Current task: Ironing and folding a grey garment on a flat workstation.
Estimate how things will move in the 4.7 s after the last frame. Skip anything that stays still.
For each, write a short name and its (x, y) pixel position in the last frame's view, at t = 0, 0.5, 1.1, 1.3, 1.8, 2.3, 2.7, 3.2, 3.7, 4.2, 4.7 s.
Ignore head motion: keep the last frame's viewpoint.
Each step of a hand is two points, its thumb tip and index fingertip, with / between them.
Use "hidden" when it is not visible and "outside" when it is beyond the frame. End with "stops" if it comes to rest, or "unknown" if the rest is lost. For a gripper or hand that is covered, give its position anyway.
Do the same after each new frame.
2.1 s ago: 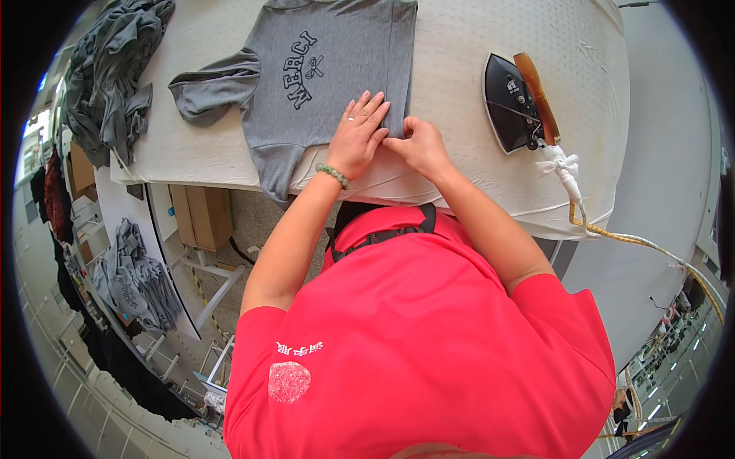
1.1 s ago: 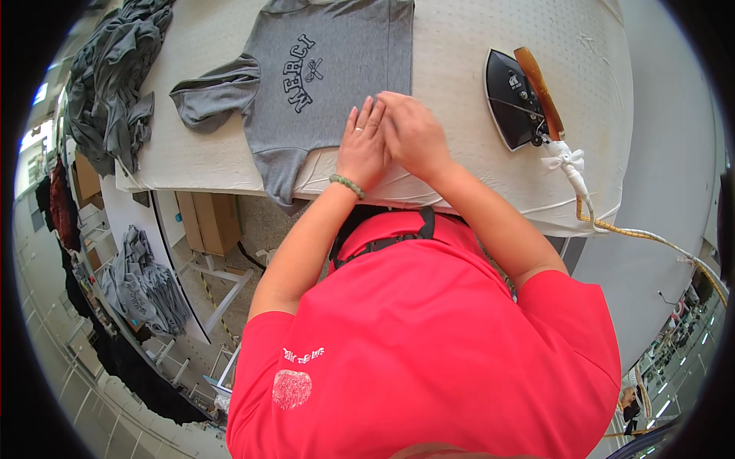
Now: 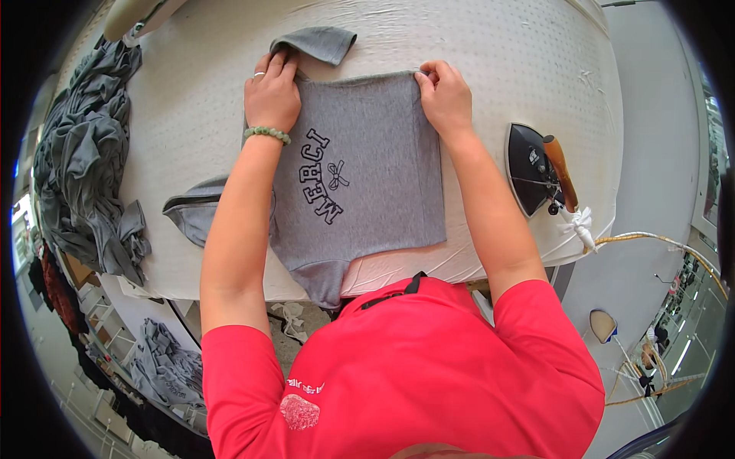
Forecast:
grey MERCI hoodie: (333, 172) (331, 172) (330, 163) (331, 161) (329, 163) (329, 163) (337, 173) (330, 176) (336, 166) (324, 196) (318, 199)
left hand: (291, 77)/(296, 56) (271, 59)/(278, 49) (401, 116)/(406, 83) (375, 106)/(378, 74) (408, 115)/(407, 81) (412, 115)/(411, 79) (376, 125)/(369, 87) (341, 270)/(318, 248) (315, 280)/(307, 280) (301, 248)/(303, 252) (303, 252)/(300, 255)
right hand: (417, 75)/(425, 69) (414, 75)/(424, 71) (410, 102)/(413, 75) (408, 102)/(410, 74) (417, 84)/(426, 73) (415, 82)/(430, 74) (389, 107)/(412, 67) (394, 155)/(412, 109) (412, 193)/(404, 169) (272, 211)/(275, 205) (270, 217)/(268, 215)

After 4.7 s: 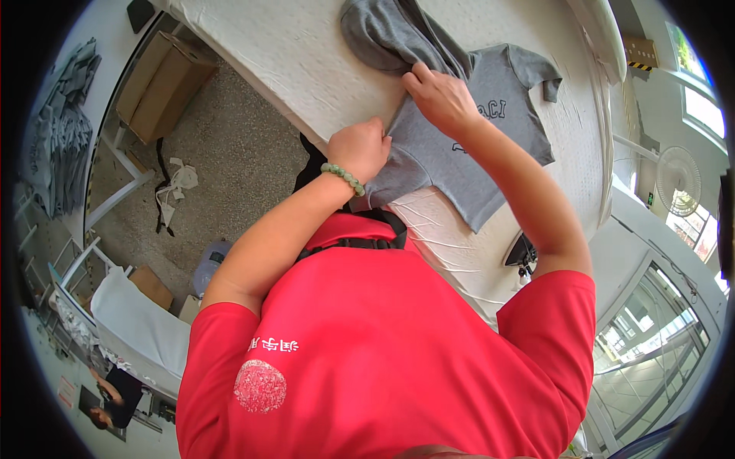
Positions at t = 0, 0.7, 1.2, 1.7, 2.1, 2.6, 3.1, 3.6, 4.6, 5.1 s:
grey MERCI hoodie: (473, 132) (466, 123) (467, 126) (467, 123) (463, 134) (460, 135) (460, 134) (458, 131) stops
left hand: (387, 139)/(375, 138) (384, 133)/(367, 135) (378, 132)/(362, 134) (373, 135)/(359, 129) (472, 51)/(461, 44) (463, 61)/(446, 53) (462, 56)/(449, 54) (464, 47)/(478, 47) (459, 43)/(479, 45) (459, 41)/(481, 45)
right hand: (413, 92)/(413, 89) (421, 169)/(423, 166) (418, 163)/(420, 162) (423, 164)/(424, 161) (495, 46)/(491, 42) (496, 48)/(494, 44) (496, 46)/(489, 42) (523, 54)/(523, 49) (499, 66)/(505, 70) (513, 94)/(518, 95)

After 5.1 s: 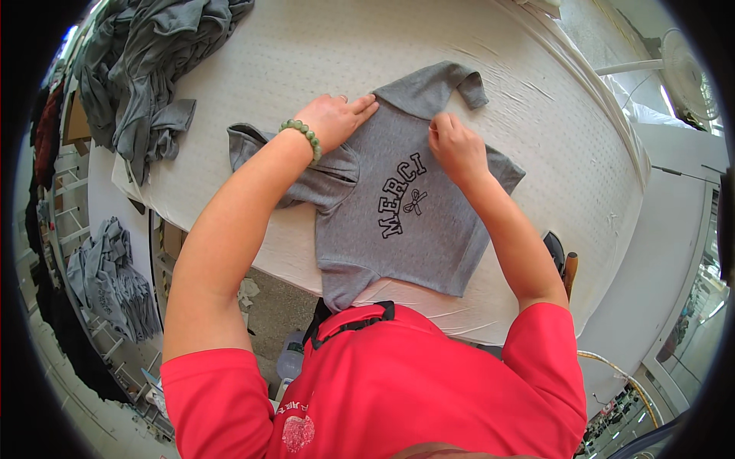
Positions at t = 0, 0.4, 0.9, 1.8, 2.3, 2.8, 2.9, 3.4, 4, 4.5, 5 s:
grey MERCI hoodie: (407, 197) (408, 193) (411, 194) (394, 209) (394, 209) (394, 209) (394, 209) (404, 194) (393, 201) (405, 204) (407, 210)
black steam iron with wooden handle: (559, 258) (559, 258) (501, 224) (350, 142) (392, 238) (317, 292) (315, 294) (309, 262) (307, 254) (319, 285) (440, 315)
left hand: (346, 120)/(373, 103) (341, 116)/(367, 102) (346, 117)/(370, 103) (339, 394)/(335, 399) outside (257, 273)/(264, 270) (277, 214)/(285, 218) (293, 148)/(284, 148) (290, 210)/(285, 204) (344, 303)/(345, 302) (306, 286)/(305, 284)
right hand: (435, 130)/(441, 128) (560, 261)/(586, 254) (511, 210)/(521, 218) (353, 121)/(381, 114) (409, 203)/(432, 196) (336, 256)/(352, 239) (340, 258)/(356, 242) (341, 242)/(359, 231) (346, 228)/(361, 216) (330, 247)/(341, 230) (450, 284)/(463, 269)

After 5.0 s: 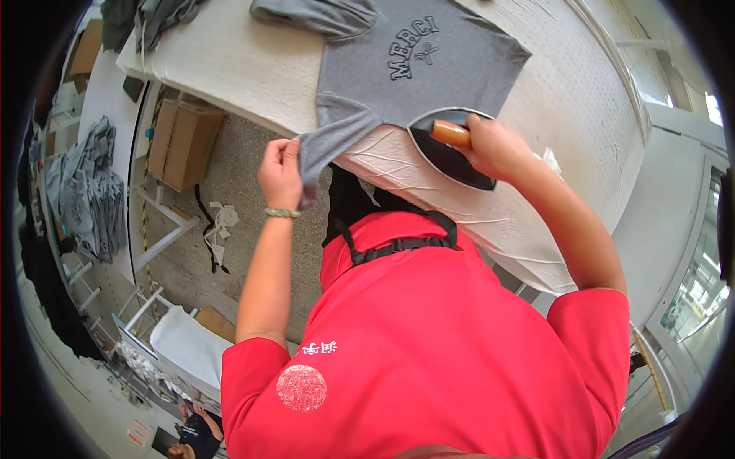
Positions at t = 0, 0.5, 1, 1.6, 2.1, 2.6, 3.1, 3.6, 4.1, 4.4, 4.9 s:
grey MERCI hoodie: (418, 55) (424, 56) (424, 56) (421, 53) (413, 59) (412, 70) (419, 50) (419, 51) (409, 66) (419, 54) (419, 54)
black steam iron with wooden handle: (455, 145) (507, 179) (456, 159) (476, 101) (511, 61) (478, 33) (475, 37) (484, 43) (500, 122) (519, 180) (538, 181)
left hand: (293, 141)/(292, 144) (437, 145)/(454, 111) (489, 73)/(508, 58) (515, 59)/(518, 52) (447, 4)/outside outside outside outside outside (481, 84)/(499, 51) (339, 78)/(338, 64)
right hand: (460, 146)/(473, 135) (519, 180)/(531, 167) (467, 173)/(484, 151) (484, 100)/(499, 88) (525, 60)/(530, 53) (491, 30)/(499, 22) (487, 37)/(495, 22) (496, 36)/(513, 37) (521, 114)/(530, 124) (538, 175)/(546, 179) (556, 175)/(559, 180)

